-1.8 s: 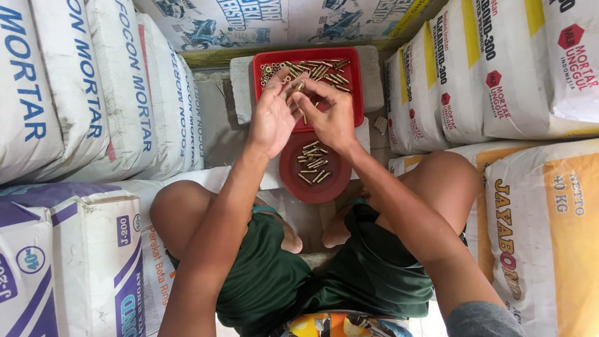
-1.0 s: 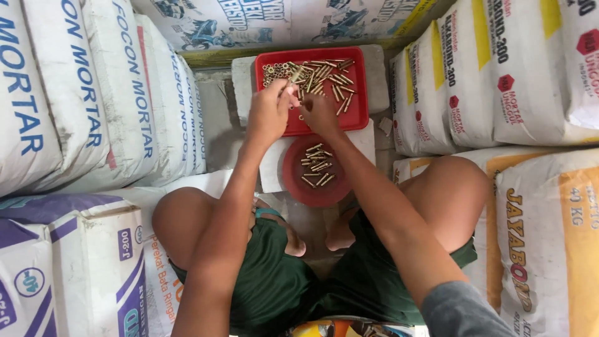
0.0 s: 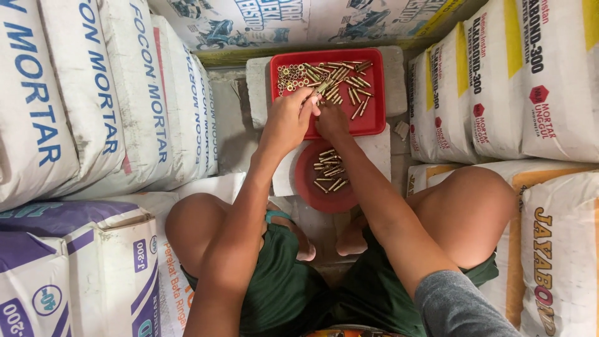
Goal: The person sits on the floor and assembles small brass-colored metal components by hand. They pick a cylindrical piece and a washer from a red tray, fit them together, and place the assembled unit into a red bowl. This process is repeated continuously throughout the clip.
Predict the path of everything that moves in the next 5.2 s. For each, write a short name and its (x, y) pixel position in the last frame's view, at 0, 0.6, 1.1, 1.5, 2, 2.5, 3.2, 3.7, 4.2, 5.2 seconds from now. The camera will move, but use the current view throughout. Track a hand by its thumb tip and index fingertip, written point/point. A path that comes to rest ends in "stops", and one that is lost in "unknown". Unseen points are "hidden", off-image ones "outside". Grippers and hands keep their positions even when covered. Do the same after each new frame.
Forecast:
brass anchor bolt: (323, 87) (335, 106) (336, 133) (333, 132) (334, 130) (330, 124) (308, 103) (285, 80) (280, 93) (266, 77)
brass washer: hidden (348, 82) (347, 129) (343, 133) (342, 125) (338, 122) (312, 100) hidden hidden hidden
left hand: (315, 99)/(317, 101) (328, 124)/(337, 127) (331, 144)/(344, 139) (325, 142)/(335, 137) (329, 140)/(340, 133) (330, 131)/(337, 120) (301, 109)/(314, 99) (279, 84)/(290, 79) (295, 92)/(298, 87) (282, 76)/(285, 71)
right hand: (320, 121)/(321, 112) (349, 91)/(365, 91) (345, 132)/(354, 129) (348, 135)/(349, 127) (343, 136)/(346, 120) (341, 129)/(342, 116) (317, 106)/(312, 94) (305, 75)/(304, 68) (294, 114)/(296, 103) (290, 101)/(292, 88)

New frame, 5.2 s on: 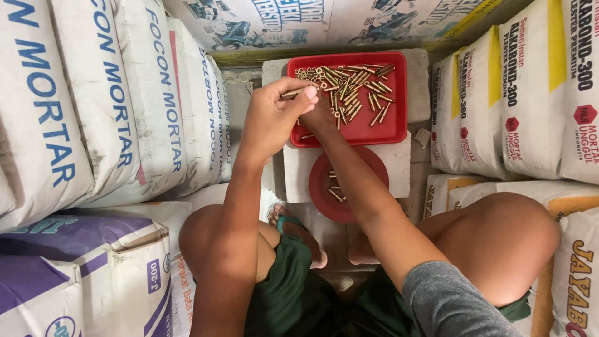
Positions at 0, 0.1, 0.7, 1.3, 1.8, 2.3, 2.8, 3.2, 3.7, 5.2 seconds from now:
brass anchor bolt: (294, 94) (293, 90) (308, 95) (283, 87) (286, 97) (287, 99) (289, 98) (297, 99) (366, 153) (360, 145)
small brass nut: hidden hidden hidden hidden hidden hidden hidden (325, 82) (376, 156) (375, 148)
left hand: (311, 93)/(313, 86) (311, 91)/(313, 83) (322, 80)/(324, 72) (300, 86)/(302, 80) (305, 97)/(305, 90) (305, 100)/(306, 93) (304, 100)/(306, 92) (309, 98)/(314, 90) (361, 157)/(368, 147) (344, 141)/(359, 131)
right hand: (310, 109)/(311, 95) (314, 121)/(315, 107) (307, 90)/(305, 70) (308, 99)/(301, 80) (310, 112)/(306, 111) (313, 110)/(310, 103) (311, 115)/(310, 110) (327, 91)/(326, 83) (380, 158)/(378, 145) (385, 143)/(378, 148)

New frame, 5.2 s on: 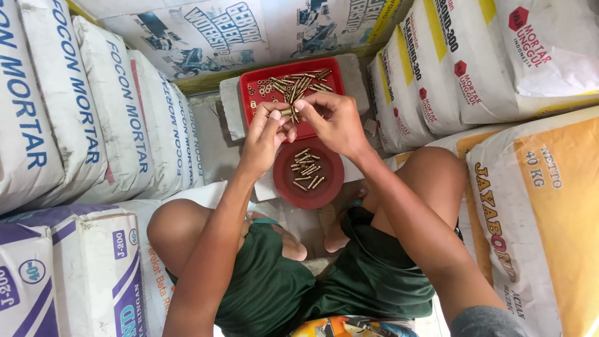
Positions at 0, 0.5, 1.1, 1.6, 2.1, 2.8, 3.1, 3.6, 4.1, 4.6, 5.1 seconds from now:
left hand: (275, 113)/(287, 105) (277, 111)/(284, 104) (281, 113)/(289, 108) (282, 113)/(290, 108) (282, 112)/(290, 108) (289, 116)/(291, 107) (283, 113)/(292, 107) (272, 112)/(278, 90) (276, 112)/(277, 89) (273, 114)/(271, 87) (268, 110)/(263, 81)
right hand: (301, 105)/(297, 110) (305, 104)/(304, 110) (304, 113)/(304, 113) (306, 112)/(305, 105) (304, 115)/(303, 109) (310, 118)/(306, 109) (305, 126)/(301, 117) (305, 119)/(301, 111) (305, 110)/(303, 103) (307, 105)/(306, 96) (304, 114)/(296, 109)

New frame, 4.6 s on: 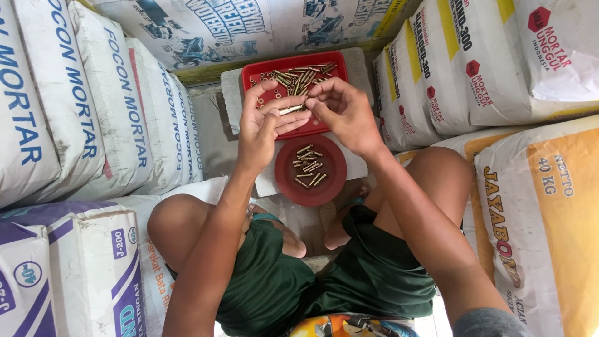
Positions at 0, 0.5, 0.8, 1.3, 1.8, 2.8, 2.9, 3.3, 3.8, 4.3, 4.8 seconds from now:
left hand: (275, 111)/(273, 83) (270, 107)/(265, 77) (279, 108)/(288, 97) (279, 107)/(288, 97) (283, 109)/(290, 98) (289, 113)/(296, 104) (291, 116)/(297, 106) (287, 110)/(294, 104) (280, 110)/(287, 105) (283, 110)/(291, 105) (291, 116)/(296, 108)
right hand: (311, 102)/(309, 93) (307, 111)/(300, 106) (308, 105)/(303, 96) (309, 103)/(308, 100) (314, 98)/(313, 107) (313, 98)/(311, 122) (315, 95)/(316, 127) (311, 107)/(314, 113) (306, 112)/(304, 106) (311, 107)/(309, 111) (313, 94)/(326, 130)

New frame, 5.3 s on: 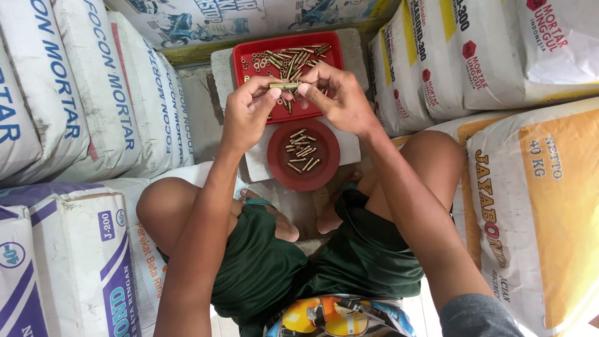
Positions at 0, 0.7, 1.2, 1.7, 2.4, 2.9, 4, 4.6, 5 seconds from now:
brass anchor bolt: (285, 86) (284, 103) (295, 134) hidden hidden hidden hidden hidden hidden
small brass nut: (299, 86) (291, 100) hidden hidden hidden hidden hidden hidden hidden
brass anchor bolt: hidden hidden (260, 117) (266, 111) (275, 101) (287, 97) (278, 80) (274, 78) (272, 75)
left hand: (278, 94)/(283, 85) (281, 112)/(282, 103) (289, 145)/(286, 144) (282, 117)/(283, 113) (276, 106)/(279, 99) (283, 93)/(287, 90) (265, 78)/(267, 72) (273, 81)/(279, 76) (276, 82)/(281, 76)
right hand: (302, 90)/(302, 90) (298, 99)/(292, 99) (304, 137)/(305, 135) (286, 111)/(290, 101) (291, 102)/(295, 96) (298, 105)/(292, 101) (290, 87)/(291, 77) (287, 92)/(289, 80) (284, 89)/(293, 84)

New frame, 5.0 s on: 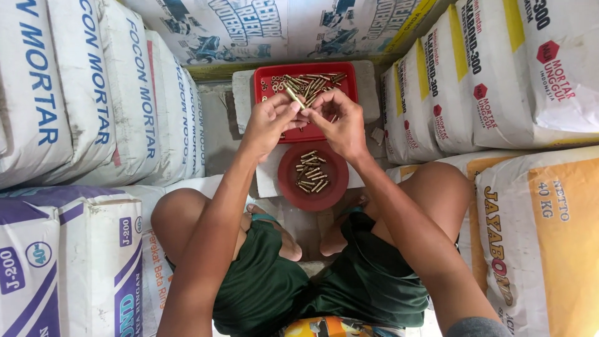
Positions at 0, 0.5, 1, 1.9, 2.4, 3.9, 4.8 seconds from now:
brass anchor bolt: (295, 98) (269, 99) (269, 116) (300, 89) (308, 124) (299, 103) (244, 64)
brass washer: hidden hidden hidden (318, 74) (315, 117) (300, 99) (251, 59)
left hand: (298, 105)/(303, 99) (274, 107)/(270, 103) (271, 122)/(270, 119) (288, 98)/(296, 92) (294, 129)/(303, 123) (286, 106)/(292, 102) (231, 75)/(242, 66)
right hand: (305, 112)/(314, 108) (292, 107)/(290, 103) (288, 129)/(287, 123) (317, 81)/(320, 76) (314, 123)/(317, 107) (292, 109)/(296, 94) (278, 122)/(271, 115)

